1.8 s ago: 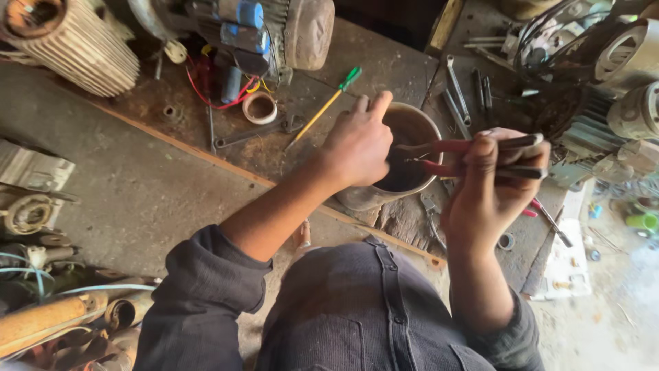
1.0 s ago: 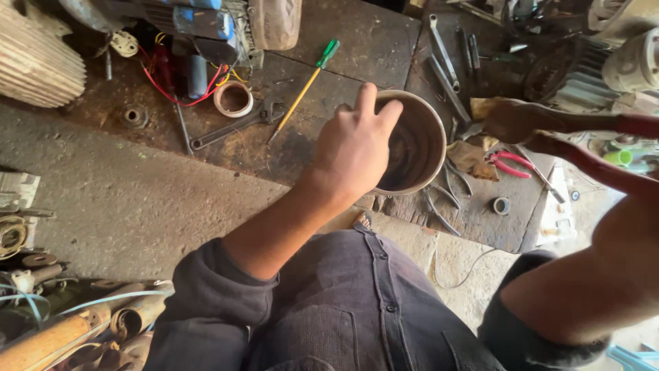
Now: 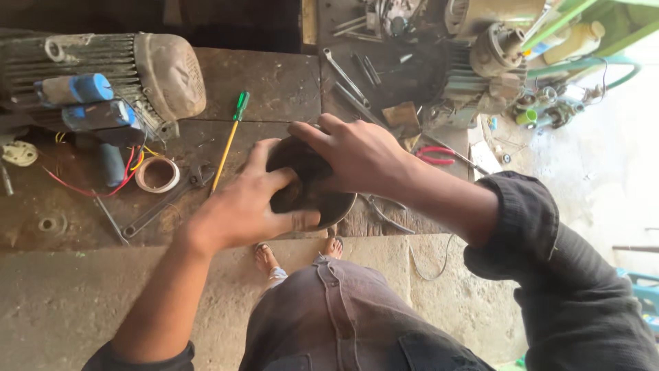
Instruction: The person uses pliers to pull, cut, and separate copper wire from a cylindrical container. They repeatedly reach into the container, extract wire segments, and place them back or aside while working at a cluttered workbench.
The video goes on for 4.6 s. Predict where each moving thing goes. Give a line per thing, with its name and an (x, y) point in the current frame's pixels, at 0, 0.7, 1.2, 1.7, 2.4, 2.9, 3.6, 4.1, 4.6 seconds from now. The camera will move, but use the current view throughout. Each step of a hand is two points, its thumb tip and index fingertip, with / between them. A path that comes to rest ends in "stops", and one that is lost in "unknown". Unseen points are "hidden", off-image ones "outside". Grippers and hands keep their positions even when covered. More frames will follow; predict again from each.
metal cylindrical motor casing: (309, 185) (318, 174) (319, 173) (320, 169) (294, 187) (303, 169) (263, 201) stops
large red-handled pliers: hidden (429, 156) (410, 168) (398, 176) (399, 181) (430, 163) (313, 170) (303, 168) hidden
left hand: (314, 221)/(297, 181) (317, 231)/(293, 196) (318, 212)/(294, 186) (303, 178)/(307, 109) (288, 184)/(298, 118) (300, 180)/(301, 109) (307, 147)/(289, 138) (298, 158)/(275, 141) (363, 210)/(314, 97)
right hand: (319, 191)/(292, 121) (312, 185)/(291, 115) (325, 168)/(302, 96) (405, 156)/(424, 119) (422, 153)/(410, 158) (516, 135)/(467, 145) (451, 156)/(441, 177) (468, 185)/(420, 204) (370, 170)/(348, 163)

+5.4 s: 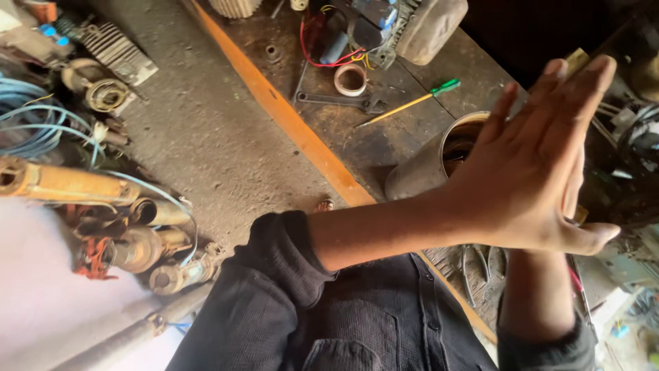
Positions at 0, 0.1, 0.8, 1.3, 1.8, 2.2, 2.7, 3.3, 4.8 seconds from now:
metal cylindrical motor casing: (438, 160) (438, 160) (438, 160) (438, 160) (438, 160) (438, 160) (438, 160) (438, 160) (480, 178)
left hand: (602, 233)/(582, 80) (591, 245)/(572, 83) (583, 219)/(595, 101) (565, 222)/(596, 116) (581, 234)/(599, 114) (612, 201)/(632, 99) (508, 180)/(510, 147) (434, 219)/(456, 187) (410, 215)/(418, 173)
right hand: (553, 144)/(529, 138) (549, 145)/(525, 139) (525, 144)/(507, 136) (525, 154)/(509, 145) (526, 159)/(512, 150) (545, 132)/(527, 126) (605, 177)/(585, 161) (573, 185)/(592, 211) (521, 228)/(567, 203)

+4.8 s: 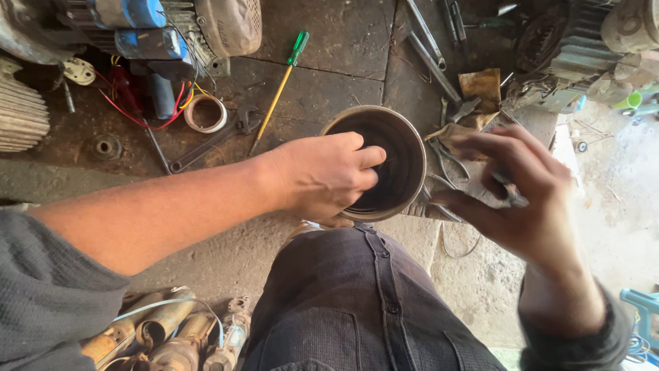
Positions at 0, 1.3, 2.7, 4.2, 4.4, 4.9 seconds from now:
metal cylindrical motor casing: (376, 163) (373, 179) (393, 156) (378, 158) stops
large red-handled pliers: hidden (503, 173) hidden (352, 168) (343, 162) (354, 146)
left hand: (342, 237)/(322, 187) (349, 211)/(333, 190) (339, 208)/(341, 191) (351, 157)/(338, 124) (345, 163)/(334, 132) (383, 216)/(354, 100)
right hand: (439, 201)/(464, 146) (376, 128)/(355, 89) unknown

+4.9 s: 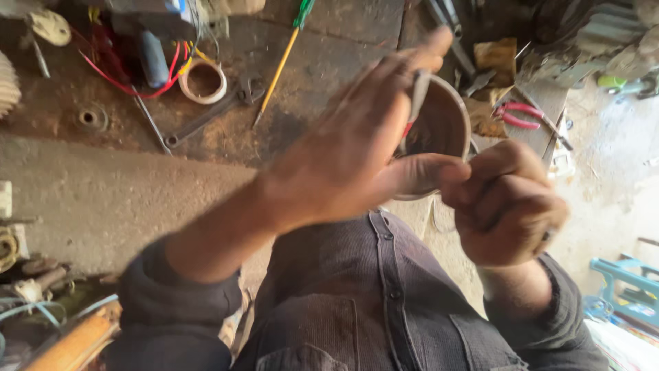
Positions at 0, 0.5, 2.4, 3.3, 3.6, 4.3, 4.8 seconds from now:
large red-handled pliers: (414, 115) (399, 90) hidden (432, 49) (490, 109) (472, 137) (442, 140)
left hand: (461, 192)/(422, 61) (536, 248)/(445, 26) unknown
right hand: (511, 189)/(483, 216) (428, 231)/(432, 80) (423, 165)/(424, 84) (439, 142)/(424, 89) (506, 129)/(458, 124) (502, 133)/(558, 117) (499, 106)/(527, 125)

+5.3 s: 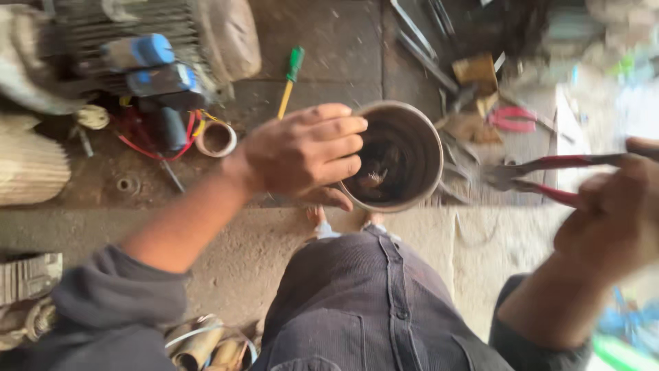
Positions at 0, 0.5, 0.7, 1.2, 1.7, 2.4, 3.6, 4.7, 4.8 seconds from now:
metal cylindrical motor casing: (389, 157) (384, 165) (363, 169) (387, 143) (384, 151) (384, 151) (362, 161) (339, 160) (337, 159)
large red-handled pliers: (546, 177) (481, 189) (470, 181) (469, 105) (451, 107) stops
dark metal pliers: (460, 157) (460, 157) (460, 157) (460, 157) (460, 157) (473, 138) (452, 207) (442, 215) (435, 210)
left hand: (351, 208)/(354, 160) (352, 195)/(332, 184) (380, 219)/(332, 206) (448, 185)/(389, 188) (405, 194)/(365, 188) (401, 201)/(379, 200) (362, 102)/(353, 104) (361, 111)/(364, 92) (364, 115)/(363, 93)
right hand: (610, 165)/(609, 188) (564, 176)/(559, 175) (547, 161)/(537, 163) (533, 73)/(521, 72) (451, 157)/(466, 145) (476, 143)/(479, 142) (469, 225)/(440, 193) (393, 205)/(411, 194) (383, 198)/(403, 184)

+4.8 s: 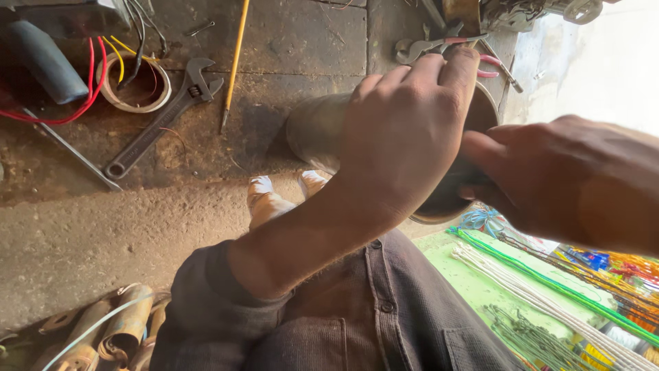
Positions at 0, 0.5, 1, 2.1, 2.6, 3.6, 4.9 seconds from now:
metal cylindrical motor casing: (402, 144) (398, 142) (403, 145) (413, 125) (401, 127) (400, 136) (389, 116)
large red-handled pliers: (438, 46) (438, 46) (438, 46) (438, 46) (438, 46) (438, 46) (463, 38)
dark metal pliers: (474, 188) (475, 186) (541, 178) (455, 133) (485, 111) hidden hidden
left hand: (463, 91)/(464, 59) (455, 86)/(467, 55) (458, 79)/(469, 57) (403, 156)/(438, 42) (398, 146)/(439, 43) (397, 147)/(425, 41) (368, 134)/(366, 63)
right hand: (460, 193)/(470, 171) (490, 213)/(522, 191) (512, 202)/(539, 195) (440, 139)/(445, 127) (456, 110)/(469, 89) (477, 88)/(490, 63) (496, 69)/(487, 57)

